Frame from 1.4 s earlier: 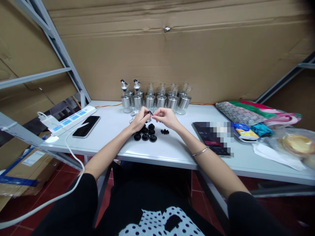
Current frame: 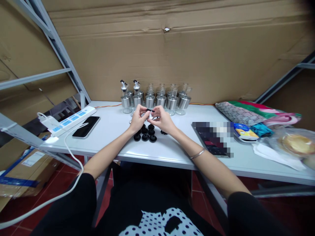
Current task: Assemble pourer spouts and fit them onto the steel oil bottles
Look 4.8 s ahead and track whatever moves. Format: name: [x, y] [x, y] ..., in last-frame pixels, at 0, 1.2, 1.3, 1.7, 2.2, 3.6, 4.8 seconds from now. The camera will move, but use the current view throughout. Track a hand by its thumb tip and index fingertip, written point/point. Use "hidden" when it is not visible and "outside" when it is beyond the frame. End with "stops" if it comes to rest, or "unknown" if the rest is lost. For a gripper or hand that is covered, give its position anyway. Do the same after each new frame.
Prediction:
silver pourer spout: [150, 116] [161, 115] [160, 116] [159, 116] [158, 118] [157, 117] [154, 117]
black spout lever: [150, 110] [162, 114] [162, 116] hidden hidden hidden hidden
left hand: [151, 112]/[145, 111] [146, 116]/[148, 116] [145, 120]/[149, 119] [146, 122]/[147, 122] [145, 120]/[147, 121] [150, 116]/[150, 118] [154, 115]/[150, 120]
right hand: [146, 121]/[153, 112] [158, 116]/[155, 113] [157, 116]/[155, 117] [156, 116]/[153, 117] [157, 118]/[152, 119] [159, 115]/[150, 111] [149, 120]/[149, 102]

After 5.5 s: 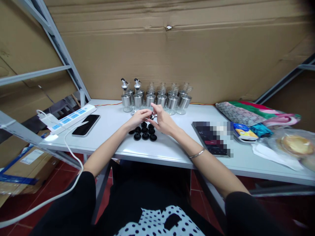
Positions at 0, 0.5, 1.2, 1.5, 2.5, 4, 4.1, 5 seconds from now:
silver pourer spout: [154, 117] [154, 116] [156, 115] [157, 116] [155, 120] [157, 120] [158, 120] [161, 115]
left hand: [153, 112]/[152, 116] [154, 112]/[151, 116] [153, 111]/[154, 114] [153, 112]/[154, 115] [151, 115]/[150, 119] [154, 116]/[153, 117] [154, 117]/[154, 117] [149, 103]/[148, 96]
right hand: [149, 120]/[149, 103] [148, 120]/[152, 101] [148, 119]/[158, 97] [148, 120]/[158, 99] [144, 128]/[155, 117] [150, 120]/[156, 116] [150, 120]/[158, 117] [156, 115]/[161, 114]

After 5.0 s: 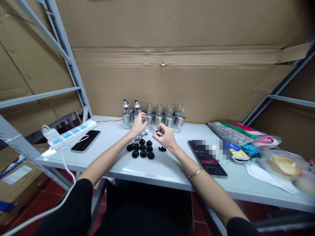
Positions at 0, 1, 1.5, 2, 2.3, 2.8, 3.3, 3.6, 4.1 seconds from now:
silver pourer spout: [158, 133] [176, 120] [169, 127] [163, 136] [163, 134] [163, 136] [162, 139] [163, 139] [166, 111]
black spout lever: hidden [177, 116] [172, 120] [167, 127] [165, 126] [162, 127] [161, 131] [161, 132] [166, 103]
black round stopper: hidden hidden [167, 132] [162, 141] [161, 141] [162, 142] hidden hidden hidden
steel and glass oil bottle: [149, 118] [151, 115] [163, 156] [160, 155] [158, 155] [158, 157] [157, 157] [158, 157] [158, 135]
left hand: [147, 122]/[147, 115] [154, 108]/[157, 109] [165, 155]/[168, 157] [169, 165]/[156, 140] [167, 166]/[158, 144] [167, 167]/[158, 144] [167, 167]/[158, 144] [167, 167]/[157, 144] [162, 159]/[151, 140]
right hand: [154, 133]/[158, 132] [175, 117]/[175, 114] [169, 121]/[171, 119] [165, 129]/[165, 124] [154, 145]/[165, 124] [153, 144]/[165, 128] [155, 145]/[165, 134] [155, 144]/[164, 134] [156, 112]/[166, 99]

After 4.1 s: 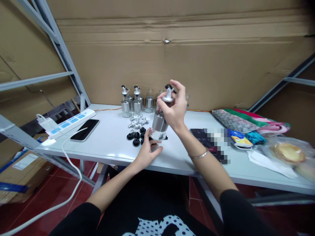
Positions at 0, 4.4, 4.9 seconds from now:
silver pourer spout: [168, 96] [151, 92] [151, 92]
black spout lever: [169, 87] [152, 87] [152, 87]
steel and glass oil bottle: [159, 123] [150, 106] [150, 106]
right hand: [157, 98]/[169, 81] [152, 117]/[153, 119] [157, 114]/[156, 114]

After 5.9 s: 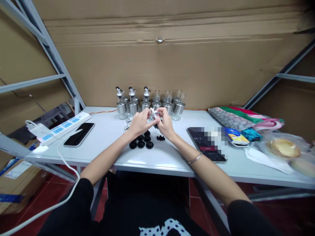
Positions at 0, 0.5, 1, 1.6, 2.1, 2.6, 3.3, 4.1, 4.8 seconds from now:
silver pourer spout: [153, 113] [150, 118] [149, 120] [145, 118] [147, 122] [148, 122] [148, 121] [147, 120] [148, 123]
small black spout cap: hidden hidden hidden hidden hidden hidden [156, 132] [153, 115] [151, 120]
left hand: [159, 119]/[151, 116] [153, 122]/[149, 121] [154, 124]/[150, 122] [149, 122]/[147, 119] [147, 124]/[150, 120] [148, 125]/[150, 121] [147, 124]/[150, 120] [147, 124]/[148, 120] [146, 127]/[147, 126]
right hand: [155, 115]/[156, 113] [152, 121]/[150, 117] [152, 122]/[148, 118] [159, 122]/[156, 123] [158, 136]/[156, 137] [154, 135]/[154, 136] [158, 134]/[155, 134] [153, 119]/[153, 115] [150, 120]/[150, 120]

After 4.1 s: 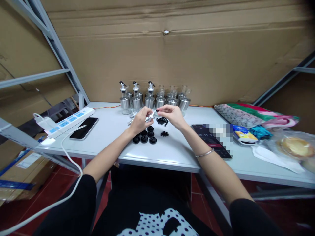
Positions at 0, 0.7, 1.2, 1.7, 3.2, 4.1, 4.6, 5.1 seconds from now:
silver pourer spout: [151, 116] [152, 119] [152, 117] [153, 116] [153, 116] [155, 111] [163, 109] [160, 109]
small black spout cap: [157, 111] [154, 116] [156, 114] [157, 112] [156, 111] [160, 109] [168, 106] [165, 107]
left hand: [151, 119]/[152, 115] [149, 123]/[150, 122] [152, 124]/[154, 115] [152, 121]/[155, 112] [152, 121]/[153, 117] [153, 124]/[151, 107] [144, 124]/[145, 124] [147, 119]/[145, 121]
right hand: [156, 114]/[157, 111] [154, 116]/[153, 116] [157, 115]/[154, 115] [157, 113]/[154, 111] [157, 110]/[151, 113] [160, 106]/[156, 110] [167, 103]/[164, 106] [164, 105]/[161, 108]

